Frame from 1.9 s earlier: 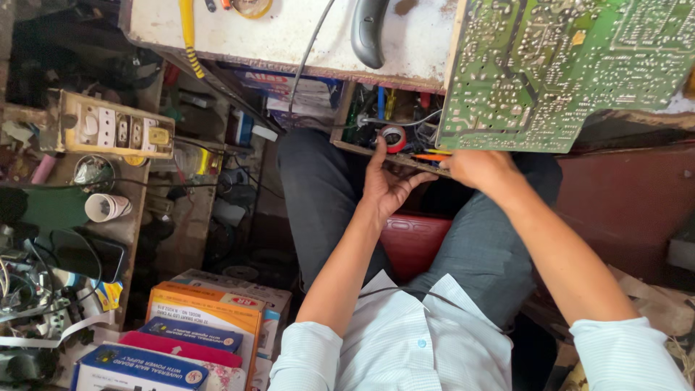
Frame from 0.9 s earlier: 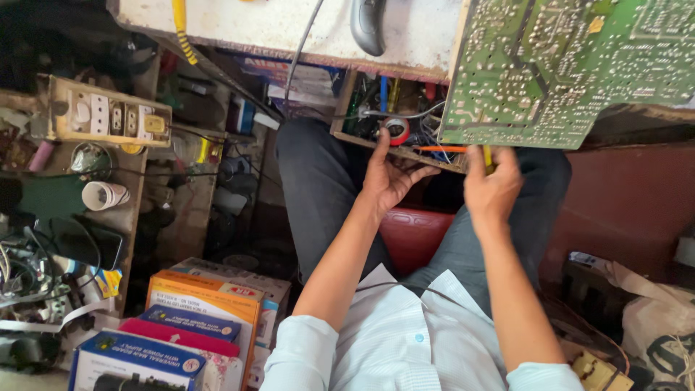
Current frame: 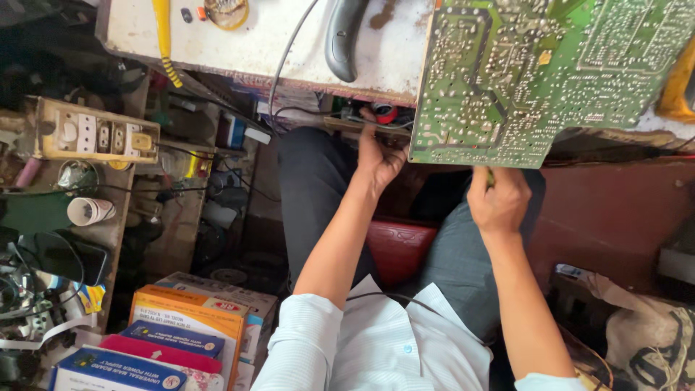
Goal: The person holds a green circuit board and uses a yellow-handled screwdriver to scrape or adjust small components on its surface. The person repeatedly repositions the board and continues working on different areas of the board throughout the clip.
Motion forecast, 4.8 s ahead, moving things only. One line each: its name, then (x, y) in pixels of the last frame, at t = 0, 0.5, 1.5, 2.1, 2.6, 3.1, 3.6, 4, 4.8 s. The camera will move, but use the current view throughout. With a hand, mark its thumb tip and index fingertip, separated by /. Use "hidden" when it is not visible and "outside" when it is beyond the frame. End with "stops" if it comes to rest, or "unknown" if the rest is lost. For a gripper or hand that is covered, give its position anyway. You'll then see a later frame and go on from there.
green circuit board: (532, 63) (532, 63) (532, 63) (532, 63) (532, 63) (532, 63) (532, 63) (532, 63) (550, 58)
yellow-handled screwdriver: (490, 177) (520, 176) (583, 246) outside outside outside (609, 115) (586, 42) outside
orange toothbrush: hidden hidden (550, 205) outside outside outside stops
left hand: (365, 113)/(396, 112) (377, 99)/(400, 94) (398, 122)/(407, 119) (415, 139)/(429, 137) (427, 175)/(426, 191) (402, 40)/(397, 30) (381, 74)/(383, 66) (395, 48)/(399, 36) outside
right hand: (485, 160)/(488, 164) (507, 152)/(507, 147) (561, 241)/(543, 225) outside outside (672, 135)/outside (606, 108)/(585, 86) (561, 54)/(548, 57) outside

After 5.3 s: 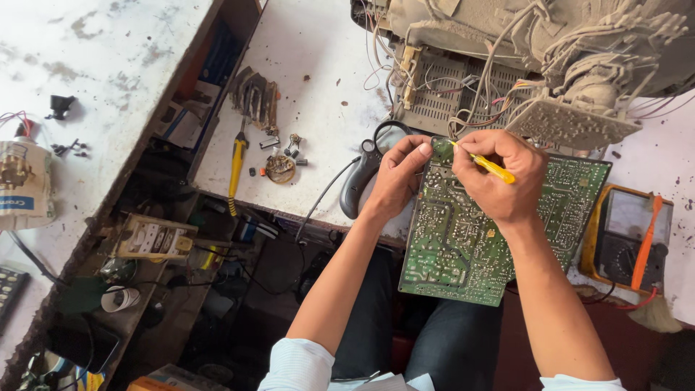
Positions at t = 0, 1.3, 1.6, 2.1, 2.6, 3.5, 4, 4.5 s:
yellow-handled screwdriver: (486, 164) (490, 170) (491, 172) (495, 172) (491, 174) (493, 173) (493, 178) (478, 179)
right hand: (459, 145)/(471, 148) (464, 151)/(470, 156) (463, 150)/(473, 156) (466, 149)/(475, 157) (463, 151)/(472, 158) (467, 148)/(477, 158) (461, 148)/(472, 160) (456, 151)/(468, 162)

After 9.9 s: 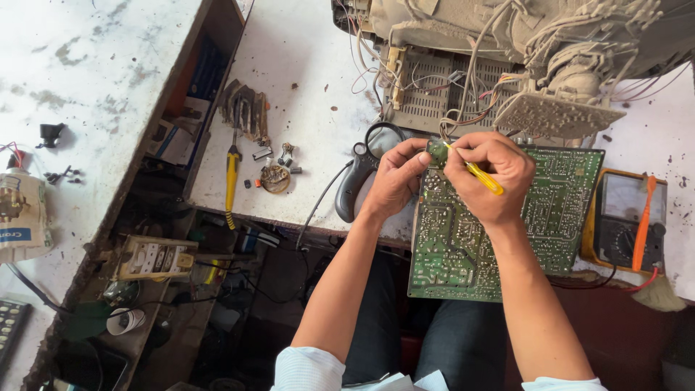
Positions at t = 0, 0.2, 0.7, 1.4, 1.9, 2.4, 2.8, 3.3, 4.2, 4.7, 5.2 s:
right hand: (448, 148)/(458, 156) (445, 150)/(456, 156) (452, 152)/(466, 161) stops

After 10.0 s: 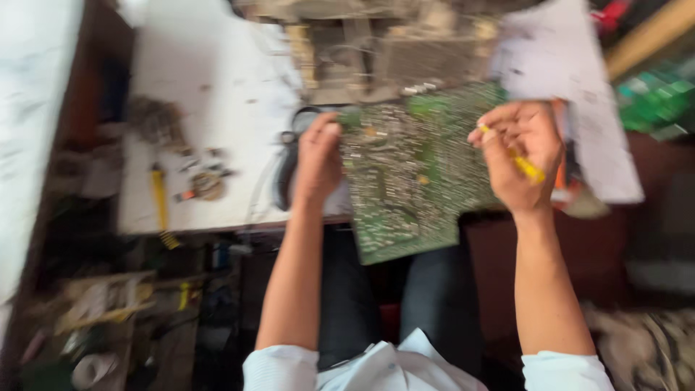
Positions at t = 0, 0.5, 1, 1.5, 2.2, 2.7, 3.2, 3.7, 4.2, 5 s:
green circuit board: (426, 168) (406, 161) (441, 161) (431, 174) stops
yellow-handled screwdriver: (519, 159) (552, 146) (491, 158) (407, 174) (401, 180) (435, 158) (417, 179) (390, 183) (517, 190) hidden
orange toothbrush: (564, 157) (530, 126) (466, 133) (377, 143) (364, 148) (402, 118) (382, 144) (364, 142) (484, 146) hidden
left hand: (336, 126)/(340, 116) (328, 136)/(331, 126) (357, 127)/(363, 114) (338, 137)/(349, 121) (342, 133)/(350, 118) (341, 134)/(353, 118) (340, 133)/(353, 119) (342, 132)/(351, 121) (341, 135)/(356, 120) (336, 129)/(350, 122)
right hand: (497, 140)/(499, 135) (516, 151)/(524, 144) unknown

